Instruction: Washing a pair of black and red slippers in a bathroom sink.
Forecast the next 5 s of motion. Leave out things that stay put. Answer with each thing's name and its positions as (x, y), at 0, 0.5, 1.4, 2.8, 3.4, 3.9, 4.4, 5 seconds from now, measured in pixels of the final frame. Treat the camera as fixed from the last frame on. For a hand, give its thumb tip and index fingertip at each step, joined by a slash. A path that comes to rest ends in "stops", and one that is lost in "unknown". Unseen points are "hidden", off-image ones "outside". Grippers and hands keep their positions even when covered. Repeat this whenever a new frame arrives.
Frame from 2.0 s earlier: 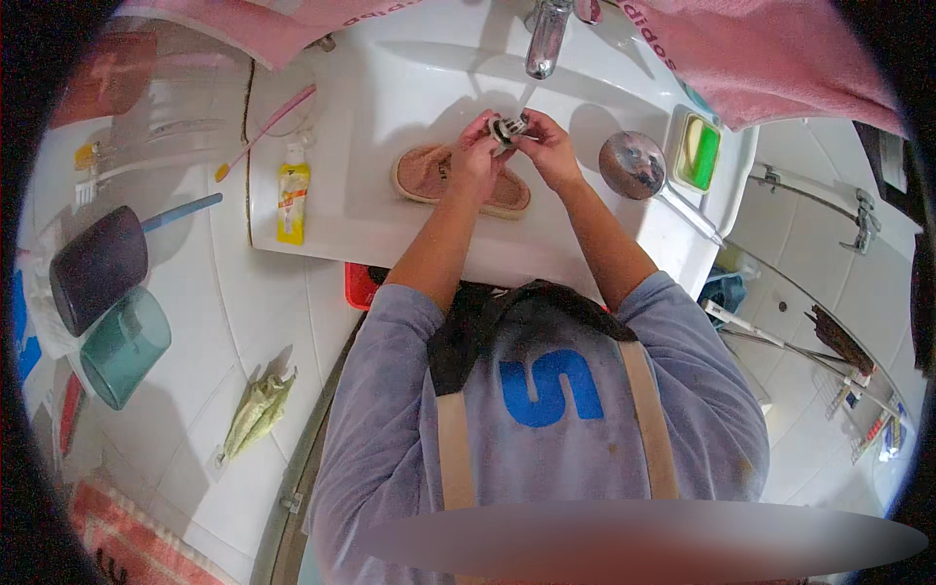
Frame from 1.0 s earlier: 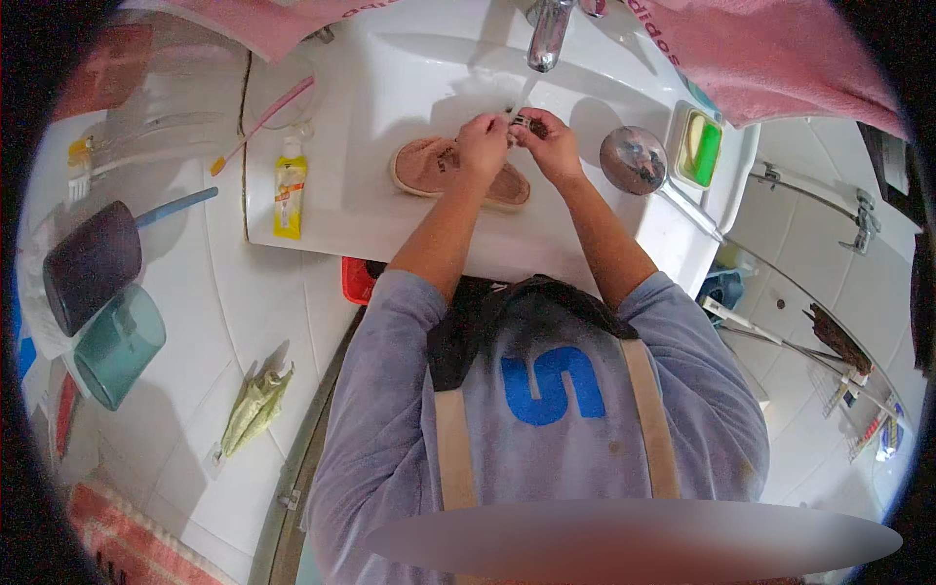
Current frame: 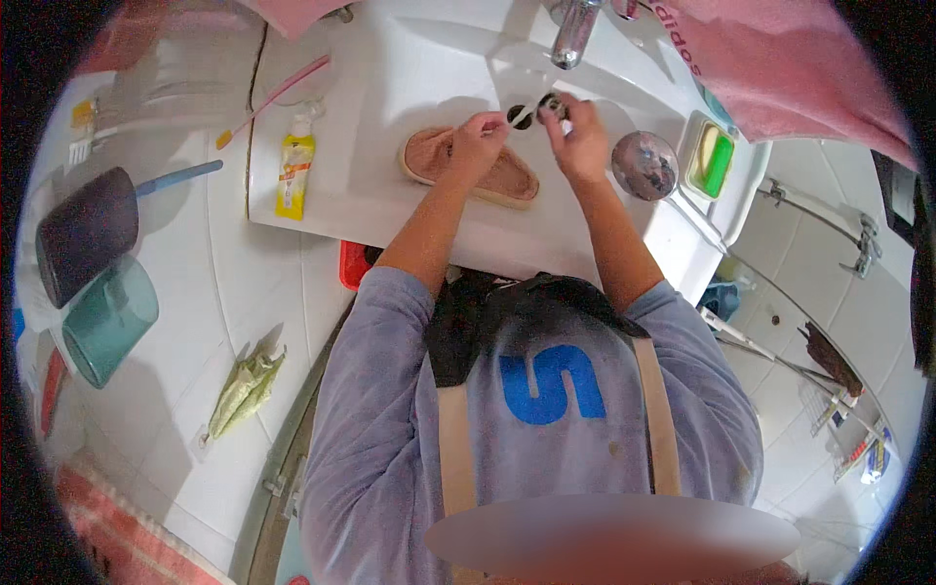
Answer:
round metal drain stopper: (551, 108) (552, 111) (536, 119) (544, 100) (546, 102) (552, 103) (547, 109) (542, 108)
left hand: (513, 127)/(506, 115) (502, 128)/(499, 121) (520, 119)/(523, 127) (526, 108)/(529, 101) (523, 129)/(520, 100) (528, 128)/(518, 101) (545, 113)/(526, 90) (544, 119)/(522, 81)
right hand: (547, 118)/(559, 103) (536, 121)/(548, 106) (531, 131)/(539, 104) (559, 94)/(548, 100) (565, 92)/(554, 103) (564, 91)/(556, 97) (559, 97)/(552, 102) (555, 100)/(544, 103)

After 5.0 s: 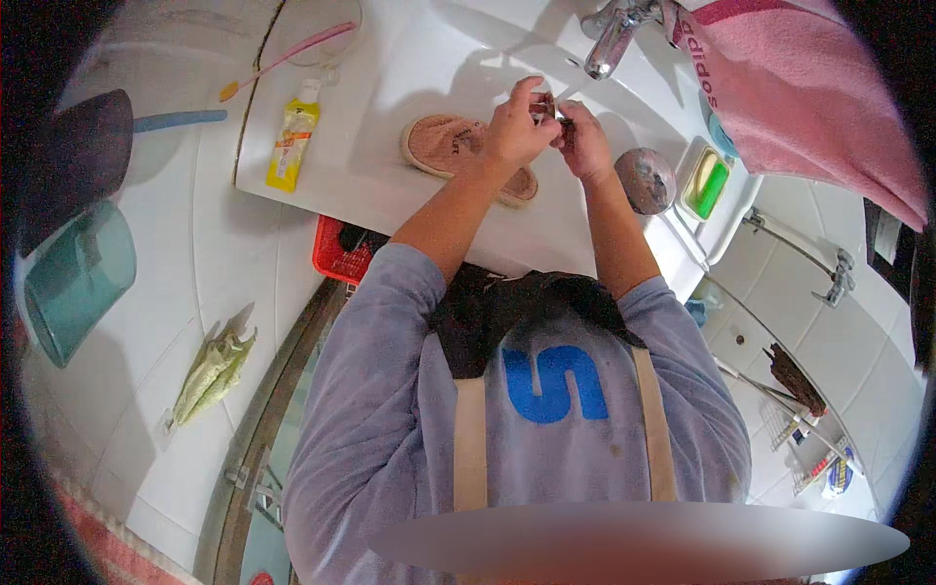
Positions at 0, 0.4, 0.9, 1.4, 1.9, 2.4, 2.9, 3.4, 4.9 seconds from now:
round metal drain stopper: (551, 111) (550, 112) (545, 112) (551, 113) (546, 103) (520, 94) (526, 118) hidden hidden
pink slipper with cream sole: (469, 158) (469, 158) (469, 158) (469, 158) (469, 158) (469, 158) (469, 158) (469, 158) (546, 131)
left hand: (553, 122)/(537, 82) (551, 125)/(535, 89) (544, 120)/(530, 83) (548, 118)/(543, 93) (547, 105)/(540, 95) (530, 103)/(515, 93) (529, 127)/(525, 112) (493, 128)/(492, 109) (533, 111)/(529, 100)
right hand: (565, 106)/(553, 107) (565, 109)/(554, 109) (561, 111)/(551, 106) (565, 104)/(553, 107) (557, 110)/(567, 98) (562, 142)/(573, 132) (565, 149)/(578, 126) (555, 108)/(542, 101) (572, 137)/(573, 120)

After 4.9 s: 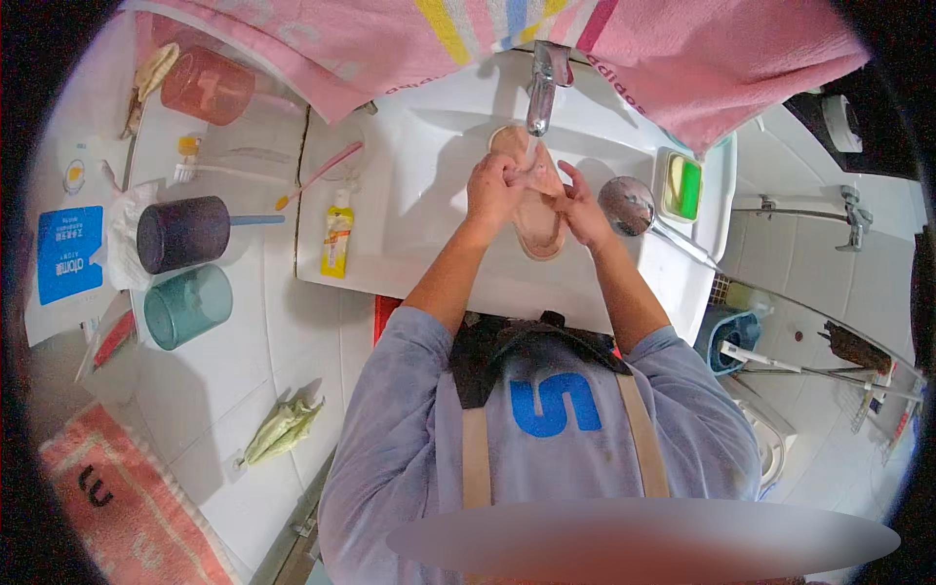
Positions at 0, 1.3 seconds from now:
left hand: (517, 178)/(510, 170) (534, 140)/(518, 153)
right hand: (555, 190)/(554, 176) (545, 161)/(551, 152)

